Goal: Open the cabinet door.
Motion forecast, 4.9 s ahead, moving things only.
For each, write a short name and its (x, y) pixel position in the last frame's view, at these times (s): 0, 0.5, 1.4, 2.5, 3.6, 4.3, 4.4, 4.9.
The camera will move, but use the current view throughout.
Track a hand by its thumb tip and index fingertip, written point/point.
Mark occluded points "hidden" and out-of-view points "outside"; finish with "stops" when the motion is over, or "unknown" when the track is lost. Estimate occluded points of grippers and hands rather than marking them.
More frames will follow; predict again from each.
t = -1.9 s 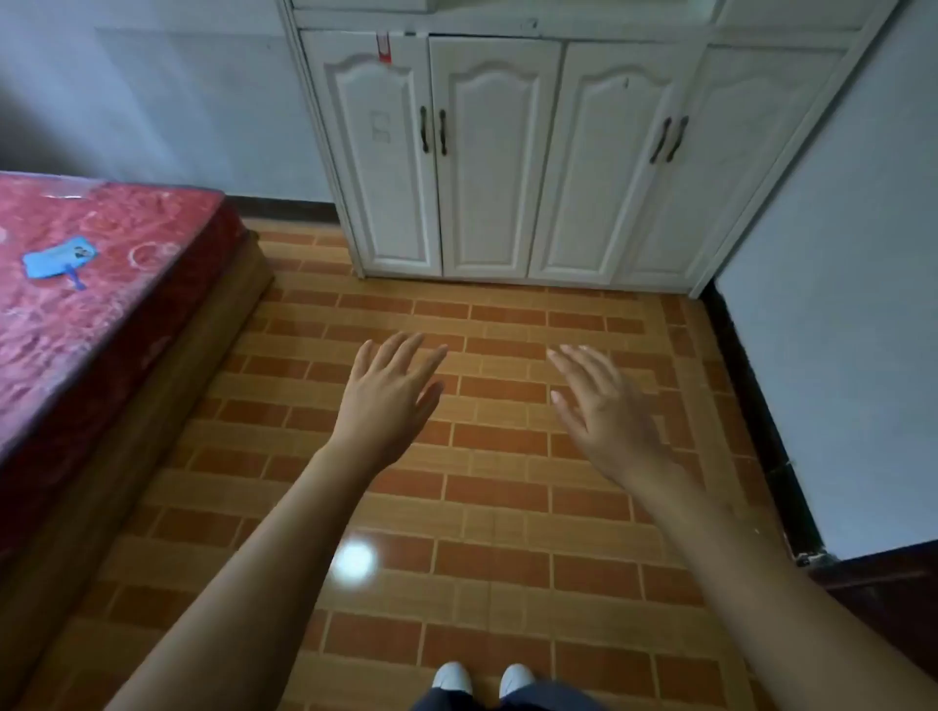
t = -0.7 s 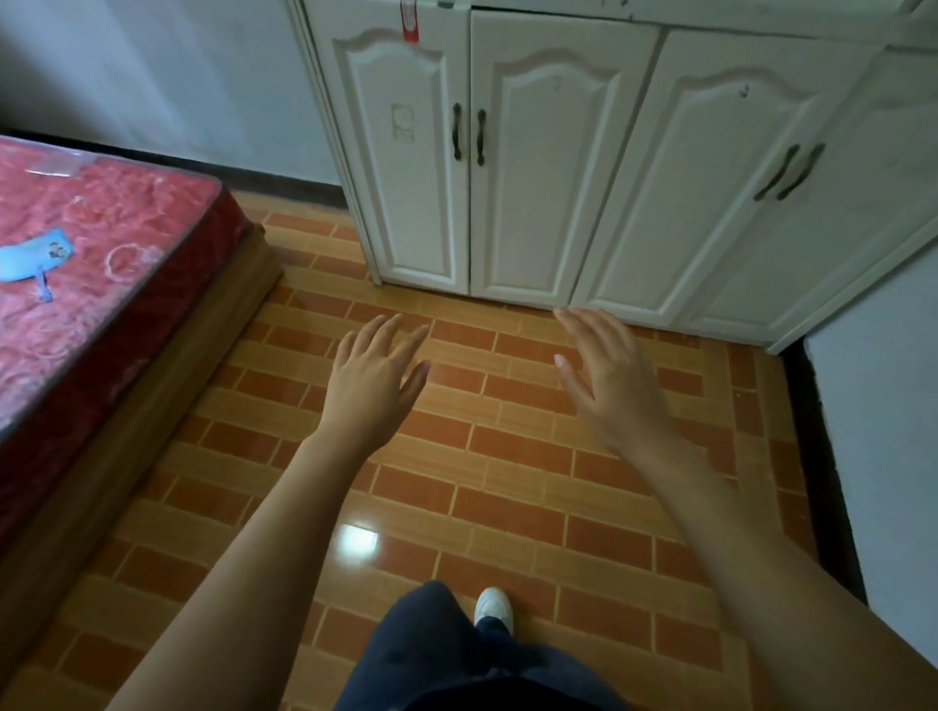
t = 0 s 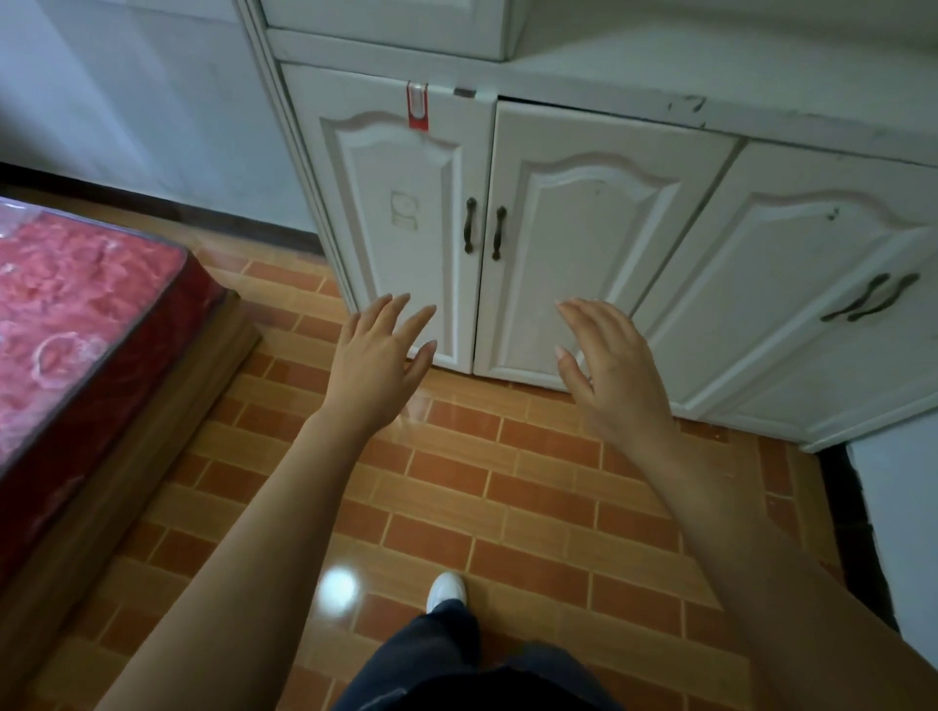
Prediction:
white glass-paned cabinet door: (388, 23) (388, 23) (388, 23) (388, 23) outside outside outside outside
left hand: (432, 339)/(429, 299) (450, 234)/(444, 207) (486, 111)/(469, 88) outside outside outside outside outside
right hand: (561, 346)/(561, 304) (549, 211)/(544, 189) (556, 86)/(540, 68) outside outside outside outside outside

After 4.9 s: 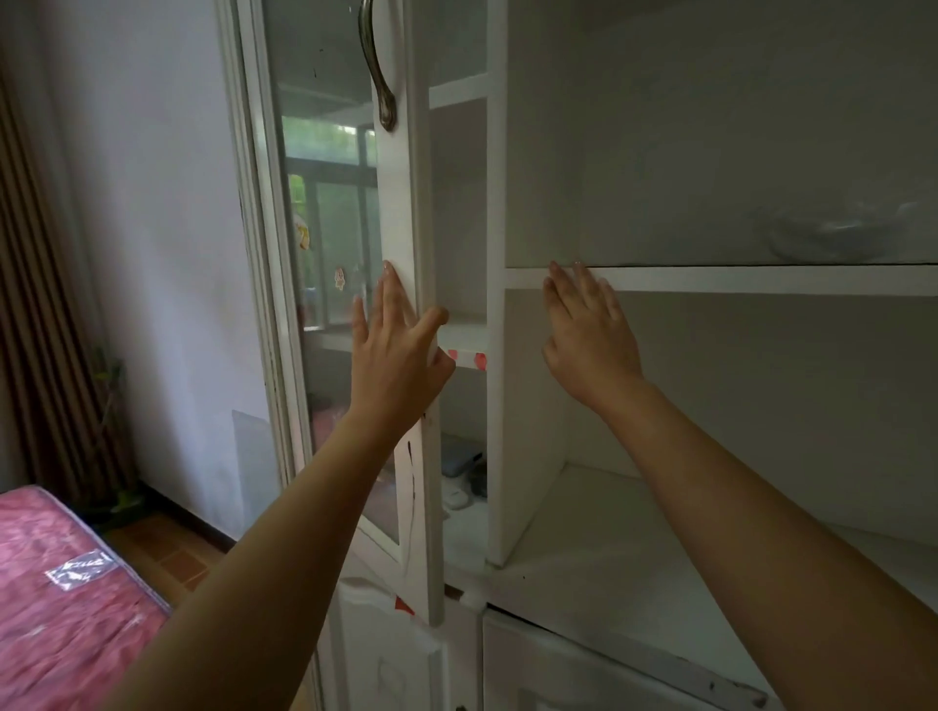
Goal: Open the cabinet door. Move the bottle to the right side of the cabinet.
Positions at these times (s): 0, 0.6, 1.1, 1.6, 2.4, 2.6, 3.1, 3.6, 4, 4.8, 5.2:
white glass-paned cabinet door: (355, 276) (328, 287) (258, 313) (198, 312) (142, 303) (123, 310) (194, 304) stops
left hand: (445, 349)/(438, 315) (352, 360)/(379, 309) (220, 376)/(250, 319) (63, 383)/(67, 323) outside outside (260, 484)/(262, 448) (372, 472)/(375, 448) (346, 405)/(348, 383) (323, 319)/(326, 299) (330, 312)/(335, 290)
right hand: (557, 326)/(553, 268) (475, 406)/(467, 345) (306, 498)/(299, 430) (179, 528)/(166, 443) (134, 505)/(106, 448) (170, 497)/(162, 449) (354, 483)/(350, 444) (441, 493)/(446, 462) (394, 413)/(398, 383) (386, 314)/(387, 285) (392, 322)/(377, 288)

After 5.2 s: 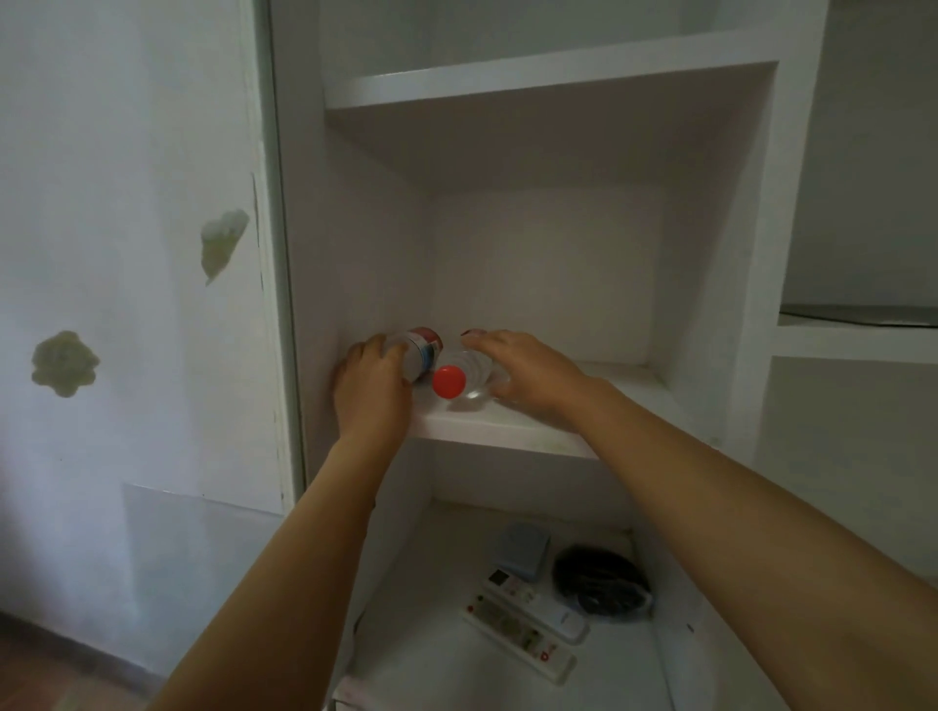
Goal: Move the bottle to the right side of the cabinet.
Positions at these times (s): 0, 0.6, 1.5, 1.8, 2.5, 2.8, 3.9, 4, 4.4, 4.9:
red-capped clear water bottle: (407, 356) (413, 358) (450, 374) (445, 376) (443, 377) (443, 383) outside hidden hidden hidden
red-capped clear water bottle: (463, 375) (459, 373) (519, 385) (518, 387) (519, 389) (530, 391) outside outside hidden hidden
left hand: (395, 375)/(394, 339) (400, 368)/(399, 336) (446, 394)/(431, 345) (459, 408)/(425, 339) (461, 410)/(437, 353) (461, 424)/(441, 363) unknown
right hand: (491, 387)/(462, 337) (473, 388)/(441, 344) (544, 412)/(502, 352) (539, 417)/(501, 350) (546, 410)/(497, 362) (551, 416)/(516, 362) outside outside unknown

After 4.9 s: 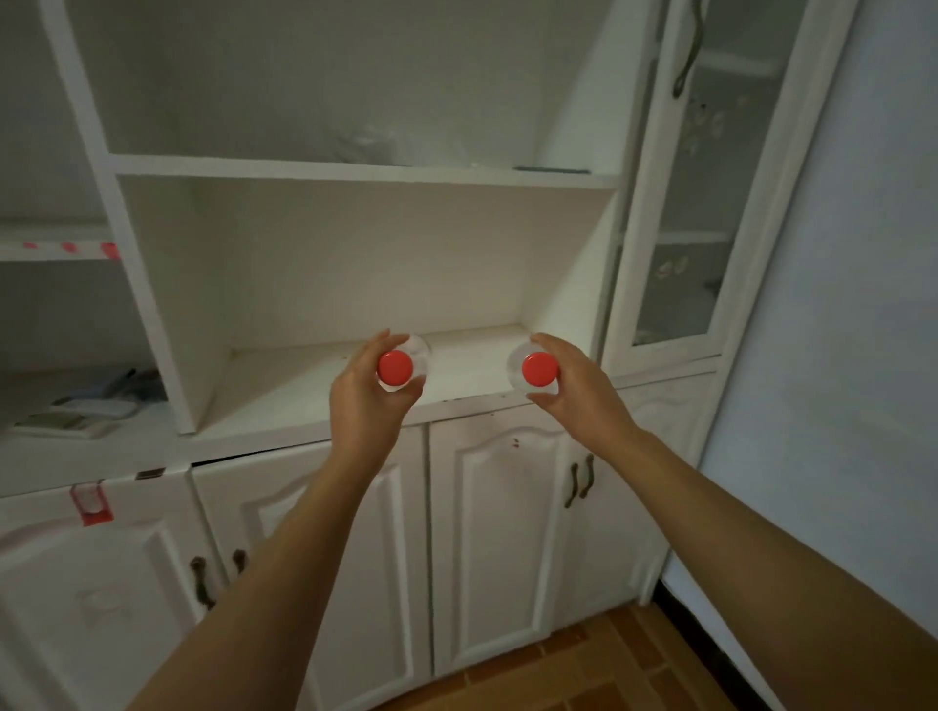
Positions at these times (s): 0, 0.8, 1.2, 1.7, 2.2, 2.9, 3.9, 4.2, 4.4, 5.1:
red-capped clear water bottle: (402, 364) (473, 285) (493, 276) (498, 270) (492, 271) (489, 272) (486, 274) (486, 275) (489, 275) (496, 272)
red-capped clear water bottle: (533, 368) (550, 307) (545, 292) (527, 287) (520, 286) (512, 284) stops
left hand: (425, 381)/(408, 335) (483, 303)/(475, 279) (493, 291)/(485, 273) (495, 272)/(479, 258) (493, 267)/(475, 255) (490, 266)/(470, 257) (486, 289)/(465, 277) (487, 289)/(466, 278) (489, 288)/(467, 276) (482, 288)/(459, 273)
right hand: (522, 394)/(532, 333) (540, 320)/(552, 289) (539, 305)/(543, 278) (520, 289)/(524, 281) (513, 279)/(526, 270) (505, 274)/(512, 265) (500, 284)/(512, 276) (501, 285)/(514, 275) (509, 292)/(514, 277) (520, 286)/(520, 271)

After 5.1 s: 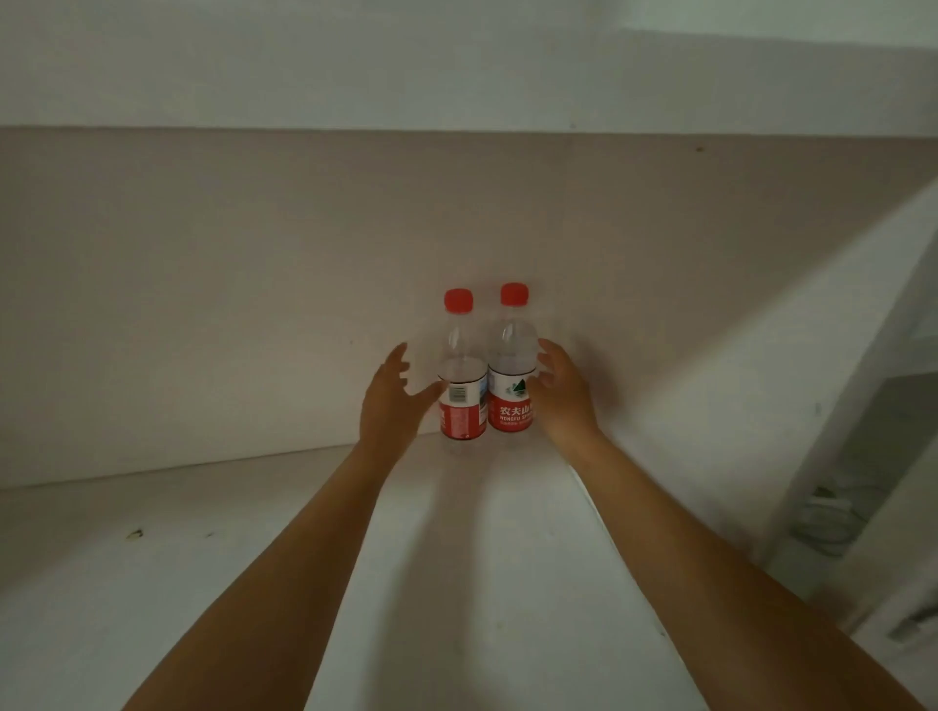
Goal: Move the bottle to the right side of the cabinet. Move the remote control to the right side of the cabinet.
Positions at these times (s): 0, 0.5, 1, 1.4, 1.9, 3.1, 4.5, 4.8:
left hand: (445, 382)/(402, 341) (197, 512)/(183, 452) unknown
right hand: (533, 379)/(537, 338) (381, 425)/(368, 372) outside unknown

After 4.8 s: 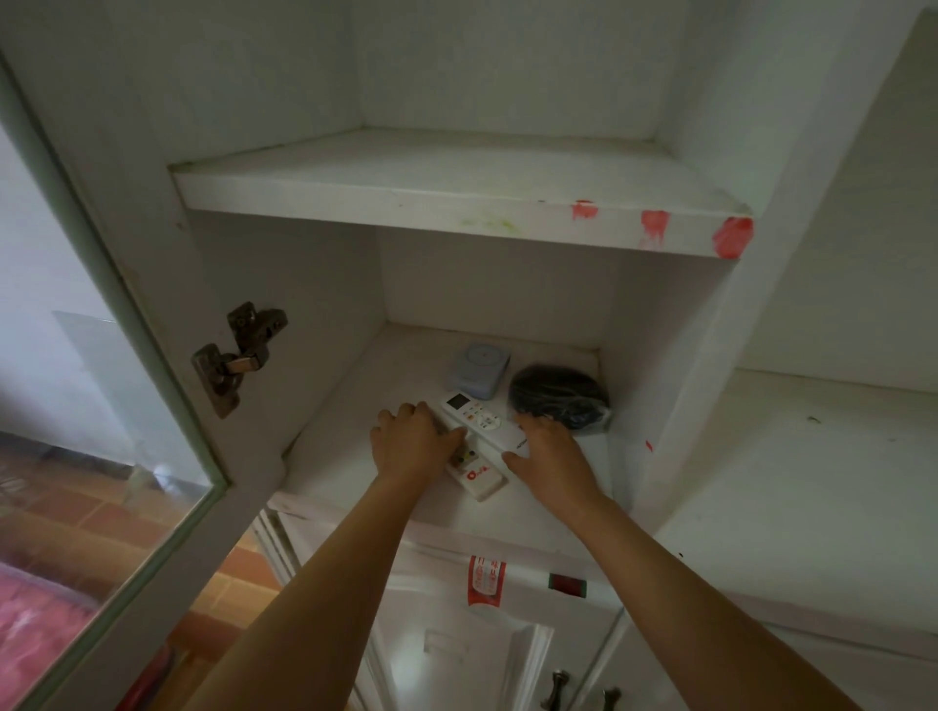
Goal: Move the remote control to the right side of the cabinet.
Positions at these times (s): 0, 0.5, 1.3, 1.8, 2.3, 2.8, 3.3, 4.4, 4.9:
cream remote control with colored buttons: (460, 456) (436, 466) (411, 497) (499, 653) outside outside outside outside outside
white remote control with screen: (487, 424) (498, 429) (513, 479) (630, 614) outside outside outside outside outside
left hand: (461, 425)/(427, 418) (451, 438)/(427, 423) (434, 484)/(408, 439) (523, 627)/(478, 542) outside outside outside outside outside
right hand: (503, 452)/(513, 411) (522, 456)/(527, 413) (535, 526)/(560, 470) outside/(699, 612) outside outside outside outside outside

